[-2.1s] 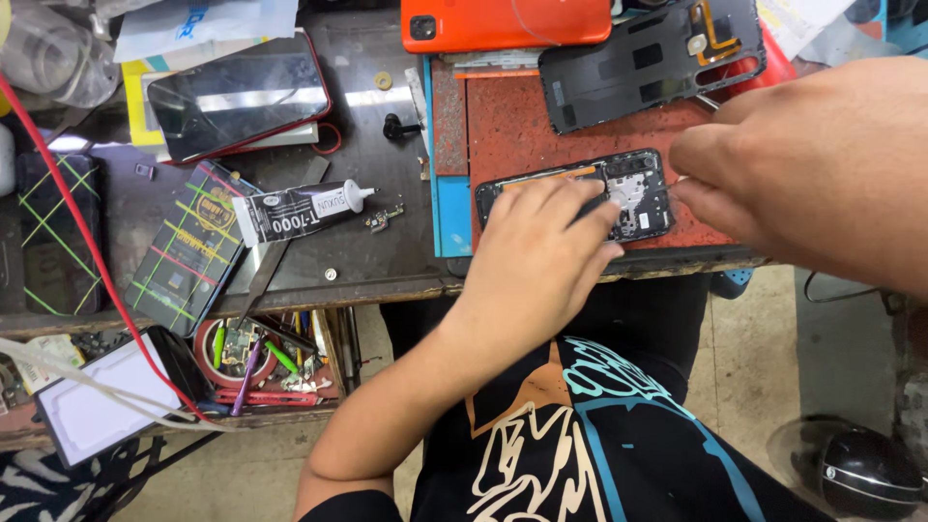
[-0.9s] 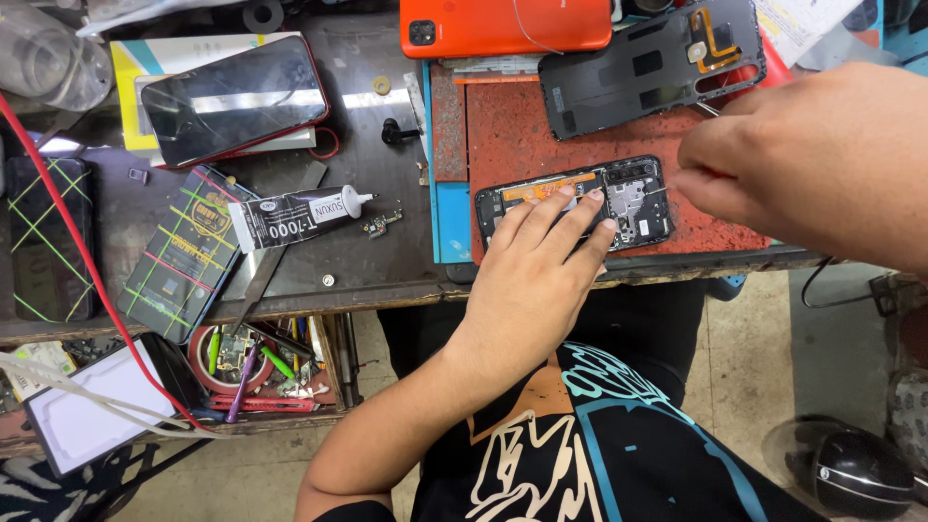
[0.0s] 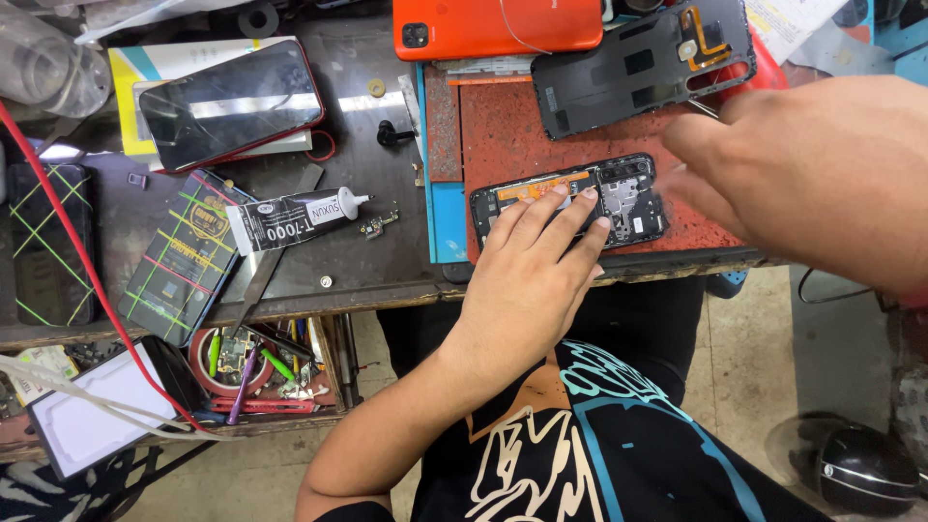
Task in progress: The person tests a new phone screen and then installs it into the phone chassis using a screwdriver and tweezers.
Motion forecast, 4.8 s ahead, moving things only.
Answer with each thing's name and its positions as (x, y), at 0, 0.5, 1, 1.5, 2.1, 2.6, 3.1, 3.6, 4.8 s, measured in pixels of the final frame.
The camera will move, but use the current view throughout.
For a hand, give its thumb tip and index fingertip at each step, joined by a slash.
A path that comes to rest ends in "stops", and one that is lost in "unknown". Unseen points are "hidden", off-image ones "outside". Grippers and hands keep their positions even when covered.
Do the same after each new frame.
red and white precision screwdriver: (687, 170) (688, 170) (698, 178) (707, 185) (713, 182) (693, 181) (699, 173) (705, 164) (681, 181)
right hand: (691, 199)/(696, 161) (692, 200)/(686, 151) (729, 206)/(696, 176) (699, 195)/(709, 173) (698, 197)/(712, 177) (706, 190)/(704, 172) (718, 201)/(698, 182) (694, 191)/(696, 157) (721, 195)/(720, 167)

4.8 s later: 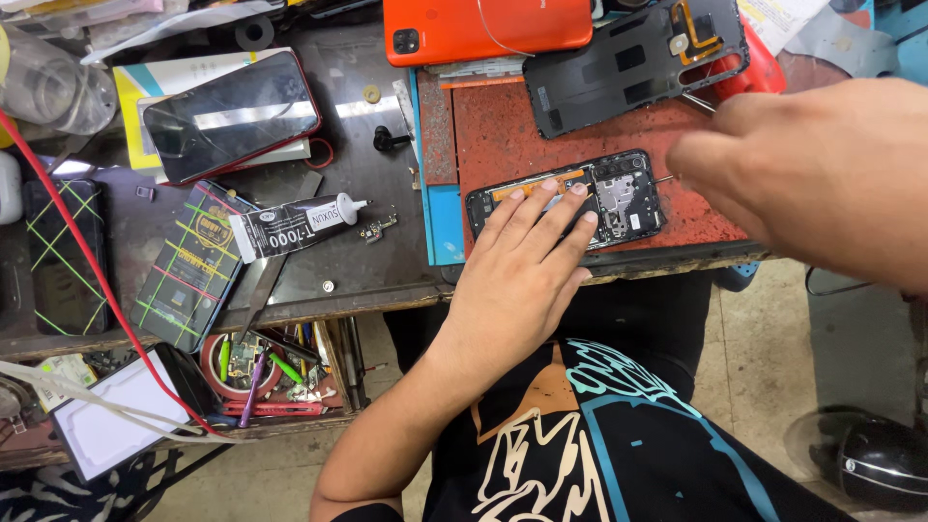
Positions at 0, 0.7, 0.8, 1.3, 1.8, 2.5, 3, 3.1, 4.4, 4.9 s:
red and white precision screwdriver: (682, 175) (675, 208) (698, 202) (704, 193) (678, 206) (696, 188) (659, 226) (651, 232) hidden hidden
right hand: (722, 189)/(721, 160) (712, 227)/(682, 197) (709, 222)/(716, 199) (708, 236)/(661, 198) (686, 221)/(708, 191) (694, 229)/(673, 188) (678, 251)/(695, 222) (661, 254)/(692, 225) (662, 257)/(696, 222) (680, 267)/(633, 239)

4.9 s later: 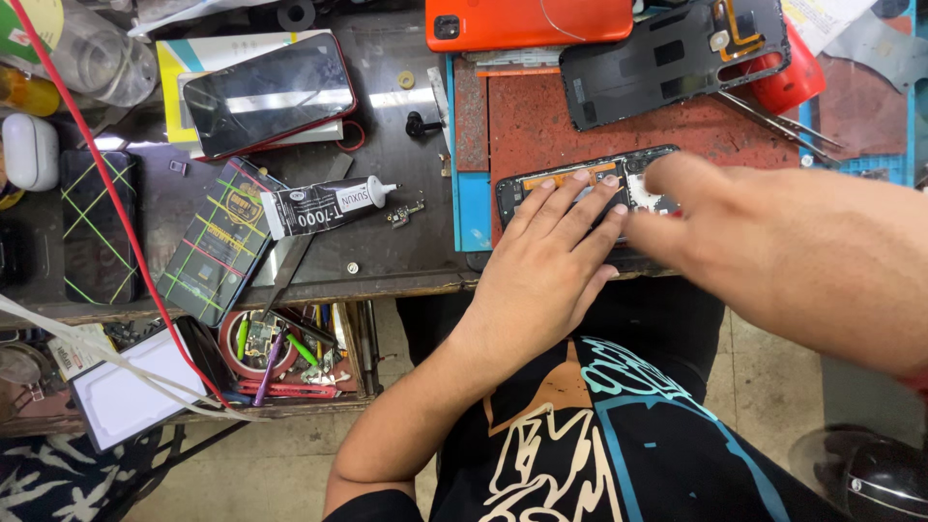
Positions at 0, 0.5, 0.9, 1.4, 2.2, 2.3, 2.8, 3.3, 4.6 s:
red and white precision screwdriver: hidden (673, 215) (684, 197) (697, 177) (731, 128) (730, 129) hidden hidden (693, 131)
right hand: (707, 264)/(660, 234) (712, 255)/(659, 221) (694, 258)/(671, 221) (703, 200)/(697, 167) (699, 151)/(722, 124) (697, 154)/(720, 126) (691, 163)/(682, 137) (702, 148)/(710, 122) (702, 154)/(695, 99)

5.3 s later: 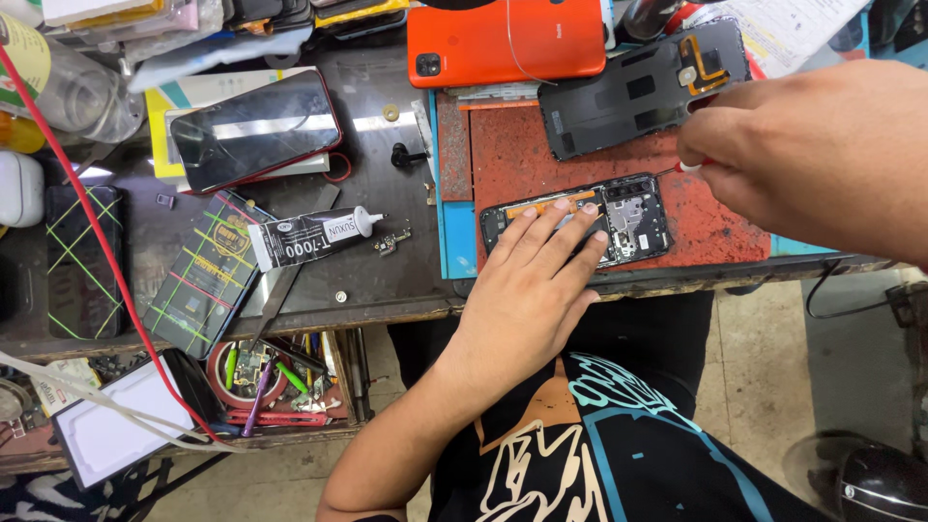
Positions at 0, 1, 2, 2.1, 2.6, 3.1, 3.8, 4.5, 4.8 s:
red and white precision screwdriver: (696, 165) hidden (690, 164) (691, 165) (662, 271) (663, 331) (649, 323) (643, 297) (679, 258)
red electric rotary tool with metal rod: (754, 67) (754, 67) (754, 67) (754, 67) (754, 67) (754, 67) (916, 147) (715, 436) (685, 439)
left hand: (591, 300)/(602, 236) (590, 299)/(603, 235) (592, 301)/(605, 236) (592, 299)/(604, 235) (639, 308)/(617, 223) (604, 349)/(600, 302) (596, 345)/(592, 304) (610, 342)/(632, 330) (628, 292)/(626, 268)
right hand: (714, 167)/(704, 154) (670, 178)/(668, 134) (702, 176)/(706, 156) (707, 176)/(703, 154) (673, 296)/(678, 266) (737, 124)/(790, 51) (867, 216)/(878, 188) (680, 419)/(666, 359) (672, 413)/(645, 367)

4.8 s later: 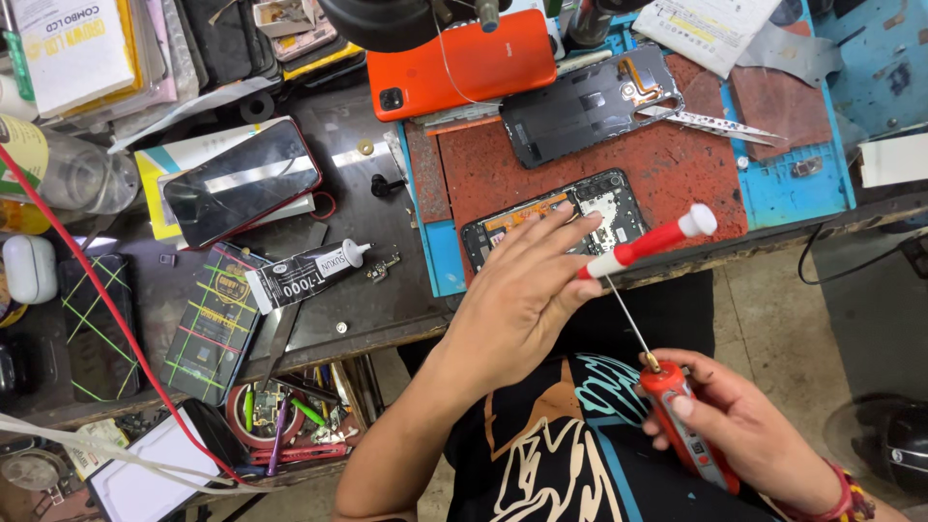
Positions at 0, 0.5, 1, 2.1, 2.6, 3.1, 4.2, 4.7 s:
red and white precision screwdriver: (641, 248) (645, 231) (643, 229) (639, 224) (640, 223) (640, 224) (638, 225) (651, 246)
red electric rotary tool with metal rod: (689, 425) (698, 420) (703, 417) (708, 423) (700, 402) (696, 371) (697, 371) (745, 267)
left hand: (595, 287)/(595, 264) (603, 272)/(596, 243) (603, 271)/(593, 245) (601, 263)/(590, 245) (601, 263)/(588, 247) (603, 264)/(590, 248) (601, 266)/(589, 250) (603, 280)/(579, 267)
right hand: (679, 401)/(649, 358) (678, 373)/(651, 349) (688, 379)/(658, 356) (694, 369)/(657, 354) (690, 355)/(657, 334) (676, 328)/(652, 307) (675, 330)/(656, 306) (725, 296)/(728, 227)

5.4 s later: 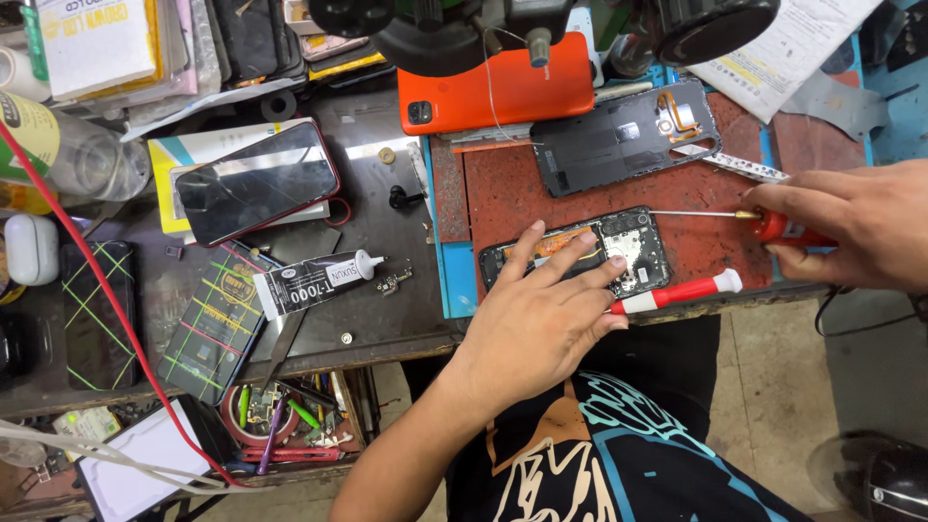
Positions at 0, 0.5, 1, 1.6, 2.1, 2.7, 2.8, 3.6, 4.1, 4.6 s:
red electric rotary tool with metal rod: (795, 229) (796, 229) (761, 213) (753, 213) (793, 252) (753, 389) (745, 391) (724, 387) stops
left hand: (618, 325)/(608, 292) (617, 323)/(606, 293) (607, 323)/(607, 295) (608, 323)/(606, 296) (616, 324)/(597, 305) stops
right hand: (783, 249)/(751, 198) (781, 251)/(754, 198) (746, 240)/(718, 182) (744, 238)/(711, 179) (778, 268)/(762, 214) (713, 352)/(708, 320) (707, 349)/(703, 322) (701, 346)/(690, 313) (688, 341)/(681, 317) (695, 349)/(680, 319)

